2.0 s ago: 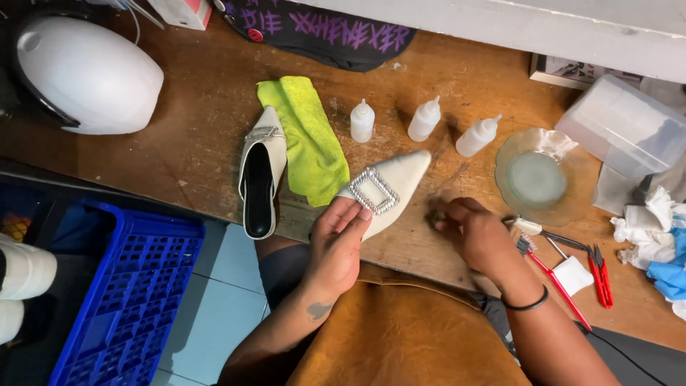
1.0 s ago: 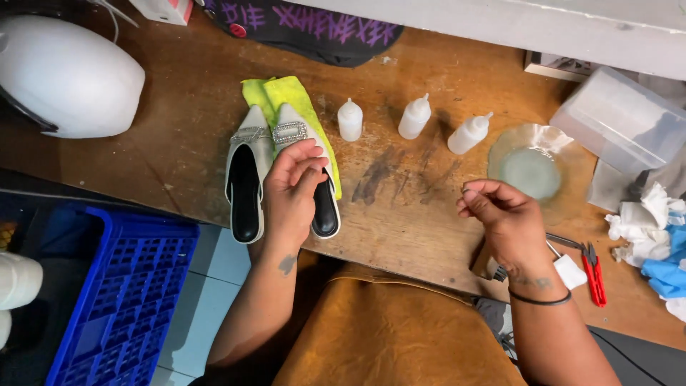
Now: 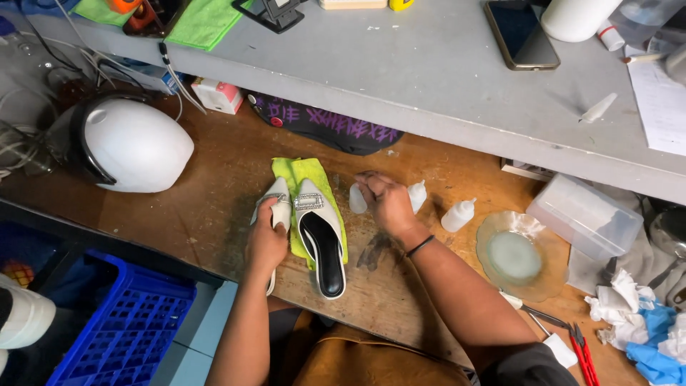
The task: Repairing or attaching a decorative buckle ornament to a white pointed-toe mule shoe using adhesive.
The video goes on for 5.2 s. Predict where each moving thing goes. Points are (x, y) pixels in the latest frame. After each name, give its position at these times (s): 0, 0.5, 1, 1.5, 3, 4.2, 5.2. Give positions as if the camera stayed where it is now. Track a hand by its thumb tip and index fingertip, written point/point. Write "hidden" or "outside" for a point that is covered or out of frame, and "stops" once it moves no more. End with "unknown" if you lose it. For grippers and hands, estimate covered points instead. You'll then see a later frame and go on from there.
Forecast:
white pointed mule with rhinestone buckle: (273, 214) (239, 240) (280, 240) (351, 256) (419, 291) stops
small translucent squeeze bottle: (358, 197) (352, 219) (357, 241) hidden (364, 197) stops
left hand: (281, 224)/(275, 199) (225, 243)/(207, 236) (276, 256)/(258, 244) (340, 270)/(324, 228) (412, 287)/(414, 256) (410, 289)/(410, 258) (414, 283)/(411, 254)
right hand: (356, 182)/(359, 184) (372, 193)/(364, 183) (372, 203)/(370, 195) (365, 191)/(364, 194) (434, 280)/(438, 290) (439, 280)/(432, 280) (442, 279)/(434, 279)

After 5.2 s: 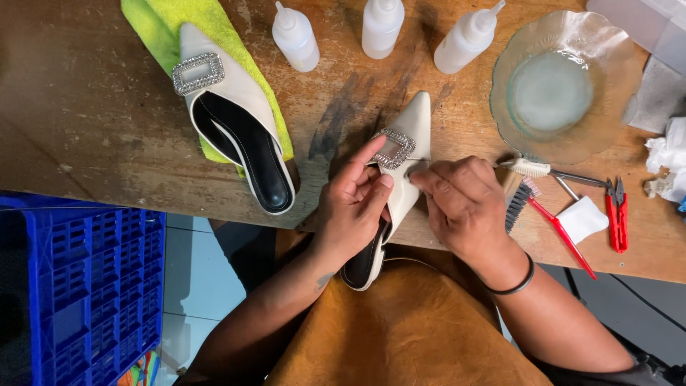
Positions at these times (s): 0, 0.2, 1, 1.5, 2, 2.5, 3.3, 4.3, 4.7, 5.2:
small grayish cleaning wad: (416, 168) (414, 170) (402, 183) hidden hidden hidden (380, 225) hidden hidden (411, 186)
left hand: (387, 180)/(379, 136) (385, 179)/(376, 138) (381, 177)/(375, 139) (377, 173)/(380, 148) (374, 172)/(372, 143) (376, 170)/(369, 141) (372, 173)/(363, 148) (403, 207)/(370, 136) (387, 194)/(369, 140) (394, 193)/(370, 135)
right hand: (428, 177)/(415, 177) (426, 177)/(414, 178) (410, 188)/(400, 187) (395, 189)/(397, 192) (392, 203)/(395, 208) (394, 210)/(391, 212) (386, 223)/(384, 227) (403, 169)/(406, 166) (409, 208)/(404, 184) (406, 212)/(400, 180)

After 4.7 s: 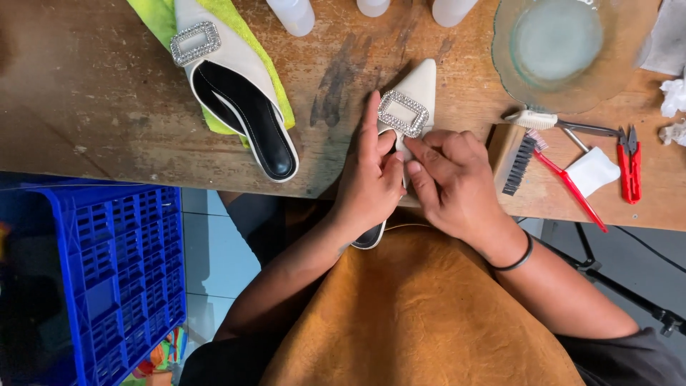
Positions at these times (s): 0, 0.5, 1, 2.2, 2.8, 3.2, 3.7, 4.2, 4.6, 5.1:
white pointed mule with rhinestone buckle: (398, 148) (394, 145) (395, 146) (394, 147) (395, 148) (384, 145) stops
left hand: (389, 154)/(368, 98) (396, 150)/(369, 92) (389, 151)/(362, 103) (388, 153)/(359, 98) (397, 153)/(358, 89) (380, 145)/(337, 84) (385, 133)/(344, 90) (385, 133)/(343, 86) (387, 136)/(342, 87) (381, 136)/(341, 90)
right hand: (410, 161)/(404, 137) (408, 167)/(401, 134) (425, 170)/(404, 138) (437, 172)/(411, 137) (431, 161)/(416, 134) (399, 156)/(391, 131) (411, 156)/(393, 135) (429, 154)/(411, 124) (435, 161)/(418, 122) (423, 154)/(409, 125)

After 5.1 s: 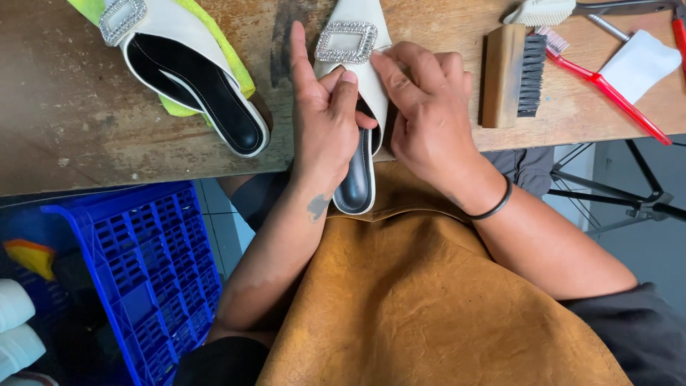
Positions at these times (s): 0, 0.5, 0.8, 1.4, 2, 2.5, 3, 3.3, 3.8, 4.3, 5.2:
white pointed mule with rhinestone buckle: (358, 86) (356, 85) (357, 85) (357, 83) (356, 81) (350, 97) (355, 97) (363, 99) (369, 99) (365, 100) (363, 99)
small grayish cleaning wad: hidden hidden hidden hidden hidden (366, 98) (367, 72) (368, 62) hidden hidden hidden
left hand: (347, 78)/(292, 31) (344, 73)/(298, 36) (347, 72)/(302, 36) (346, 69)/(304, 36) (350, 80)/(288, 28) (341, 87)/(280, 29) (352, 83)/(298, 28) (370, 83)/(318, 18) (369, 86)/(327, 28) (368, 82)/(321, 26) (366, 82)/(319, 26)
right hand: (401, 87)/(373, 52) (391, 88)/(361, 65) (399, 88)/(370, 61) (380, 87)/(359, 64) (380, 82)/(355, 61) (384, 112)/(365, 98) (373, 75)/(374, 72) (373, 62)/(372, 60) (369, 62)/(366, 58) stops

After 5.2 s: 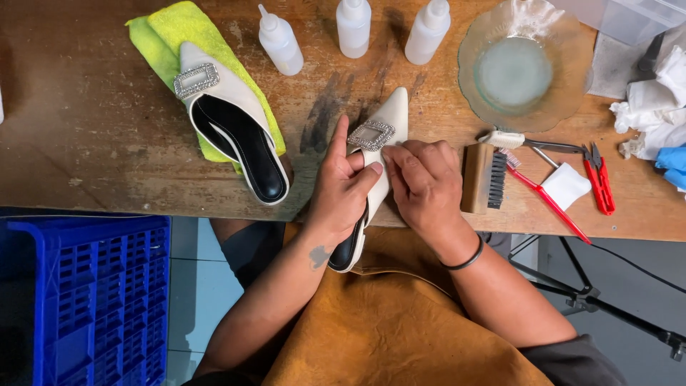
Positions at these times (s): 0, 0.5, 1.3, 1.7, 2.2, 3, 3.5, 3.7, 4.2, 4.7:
white pointed mule with rhinestone buckle: (373, 177) (375, 177) (373, 174) (373, 174) (373, 174) (370, 172) (369, 172) (372, 173) (370, 173) (355, 171)
small grayish cleaning wad: hidden (401, 157) (388, 147) (390, 147) (392, 147) (394, 148) (395, 149) (396, 149) (397, 156) (369, 181)
left hand: (378, 165)/(347, 119) (382, 156)/(347, 115) (370, 156)/(340, 126) (370, 156)/(340, 126) (370, 156)/(342, 124) (368, 154)/(342, 123) (363, 154)/(337, 121) (363, 152)/(335, 118) (360, 153)/(328, 117) (349, 147)/(325, 115)
right hand: (390, 153)/(389, 149) (400, 158)/(407, 161) (390, 149)/(389, 146) (385, 151)/(385, 148) (395, 156)/(391, 150) (387, 168)/(377, 148) (388, 168)/(378, 148) (404, 166)/(391, 145) (407, 169)/(396, 152) (379, 185)/(368, 177)

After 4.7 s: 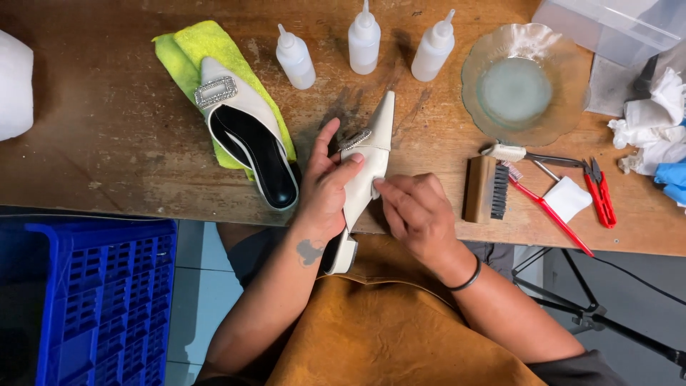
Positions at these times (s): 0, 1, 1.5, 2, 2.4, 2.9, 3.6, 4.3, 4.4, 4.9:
white pointed mule with rhinestone buckle: (362, 180) (368, 168) (373, 161) (377, 162) (382, 161) (387, 156) (380, 153) stops
small grayish cleaning wad: (376, 188) (358, 203) (371, 174) (366, 192) (371, 188) (379, 175) hidden hidden hidden hidden
left hand: (357, 157)/(334, 126) (354, 140)/(338, 111) (359, 129)/(345, 101) (364, 130)/(349, 99) (370, 131)/(360, 99) (375, 133)/(365, 100) (374, 158)/(348, 116) (362, 146)/(351, 106) (358, 144)/(349, 104) (361, 147)/(354, 107)
right hand: (385, 192)/(375, 184) (366, 213)/(356, 208) (377, 176)/(370, 172) (371, 199)/(362, 196) (375, 197)/(368, 194) (382, 183)/(372, 181) (383, 183)/(377, 178) (375, 159)/(370, 158) (369, 172)/(365, 172) (366, 152)/(363, 155)

